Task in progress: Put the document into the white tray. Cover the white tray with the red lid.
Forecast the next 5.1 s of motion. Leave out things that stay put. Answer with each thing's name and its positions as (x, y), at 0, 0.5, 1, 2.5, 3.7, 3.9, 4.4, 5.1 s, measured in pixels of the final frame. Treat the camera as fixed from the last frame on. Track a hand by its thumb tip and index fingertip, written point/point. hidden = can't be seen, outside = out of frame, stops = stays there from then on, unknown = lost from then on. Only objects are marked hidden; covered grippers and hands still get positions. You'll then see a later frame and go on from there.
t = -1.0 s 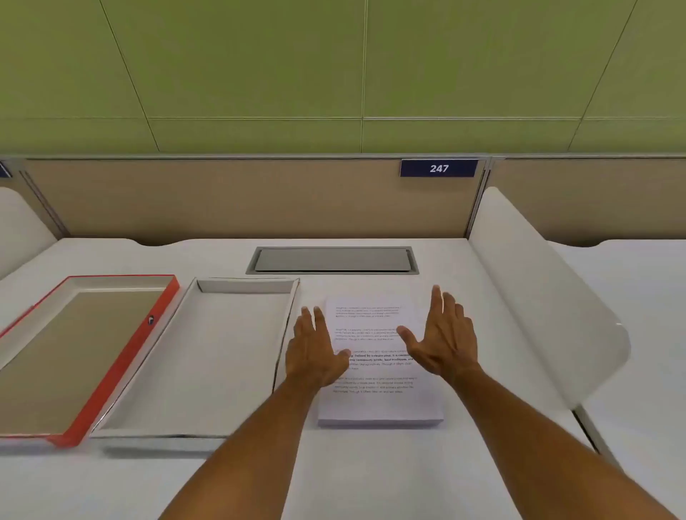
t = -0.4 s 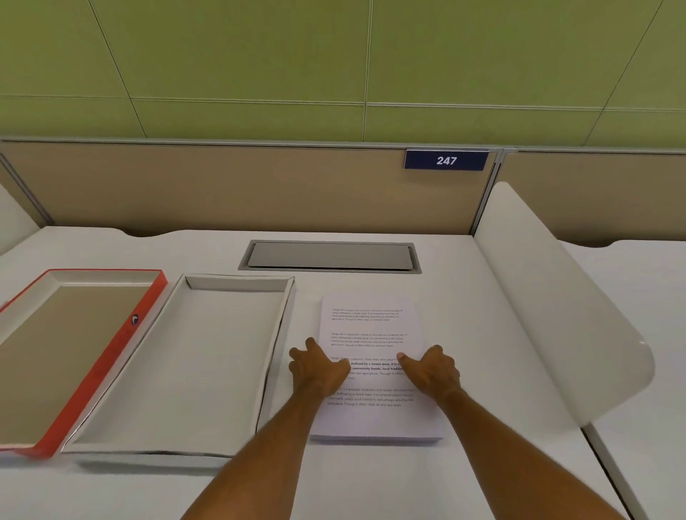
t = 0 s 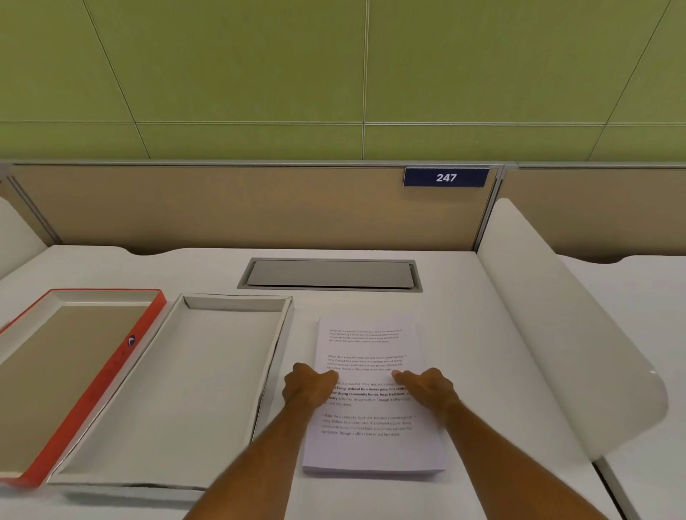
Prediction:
stack of printed white paper: (371, 390) (371, 388) (374, 352) (375, 323) (208, 366) (200, 374) (204, 379) (195, 380)
left hand: (335, 376)/(315, 379) (323, 368)/(321, 375) (319, 345)/(322, 340) (317, 325)/(311, 316) (161, 343)/(152, 338) (161, 350)/(150, 350) (168, 352)/(167, 347) (164, 409)/(160, 358)
right hand: (398, 372)/(415, 381) (414, 369)/(418, 379) (421, 343)/(416, 338) (430, 325)/(428, 321) (260, 342)/(262, 344) (248, 352)/(253, 354) (247, 355)/(252, 354) (195, 411)/(247, 364)

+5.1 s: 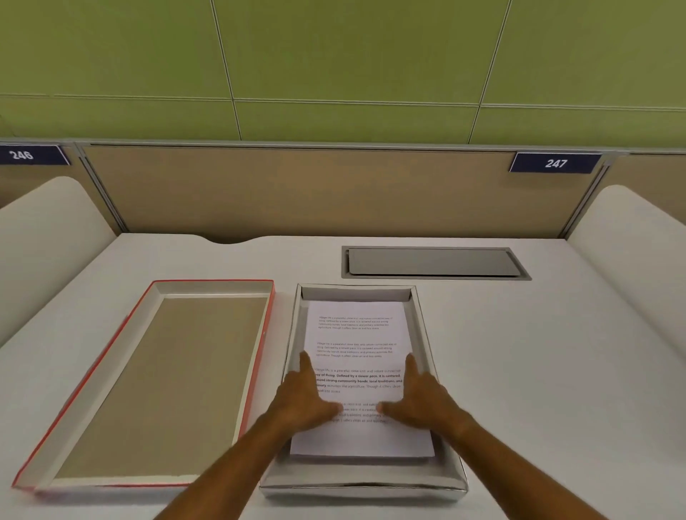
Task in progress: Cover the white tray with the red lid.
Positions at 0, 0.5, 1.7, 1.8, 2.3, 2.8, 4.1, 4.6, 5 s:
red box lid: (171, 375) (171, 375) (171, 375) (171, 375) (179, 373) (178, 362) (345, 347) (365, 367) (364, 371)
left hand: (345, 405)/(314, 352) (318, 452)/(306, 379) (326, 439)/(269, 374) (321, 441)/(263, 378) (254, 409)/(242, 386) (214, 369)/(224, 371) (253, 347)/(257, 360) (286, 379)/(282, 389) (288, 387)/(281, 394)
right hand: (375, 407)/(404, 356) (393, 452)/(404, 376) (322, 438)/(349, 354) (314, 441)/(344, 355) (273, 419)/(319, 346) (273, 386)/(316, 331) (426, 349)/(412, 358) (442, 367)/(434, 382) (439, 374)/(436, 385)

